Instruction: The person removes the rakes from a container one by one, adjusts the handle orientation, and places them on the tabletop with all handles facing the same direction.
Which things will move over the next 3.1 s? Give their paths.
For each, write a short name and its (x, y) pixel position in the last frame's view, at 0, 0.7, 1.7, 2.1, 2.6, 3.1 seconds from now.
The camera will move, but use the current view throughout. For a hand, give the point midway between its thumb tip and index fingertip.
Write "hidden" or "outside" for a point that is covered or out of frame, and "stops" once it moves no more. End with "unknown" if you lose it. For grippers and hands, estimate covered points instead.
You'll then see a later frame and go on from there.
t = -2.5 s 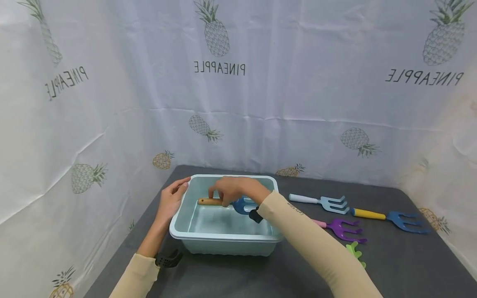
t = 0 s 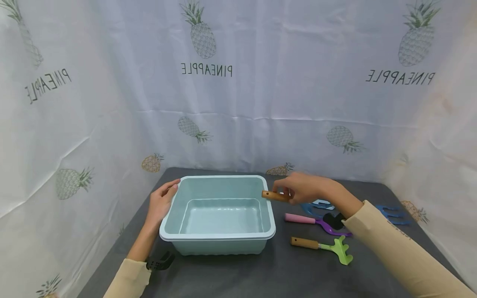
blue rake with wooden handle: (296, 200) (308, 204) (359, 226) (371, 227) (386, 229) hidden
right hand: (282, 201) (294, 205) (341, 224) (354, 225) (371, 227) unknown

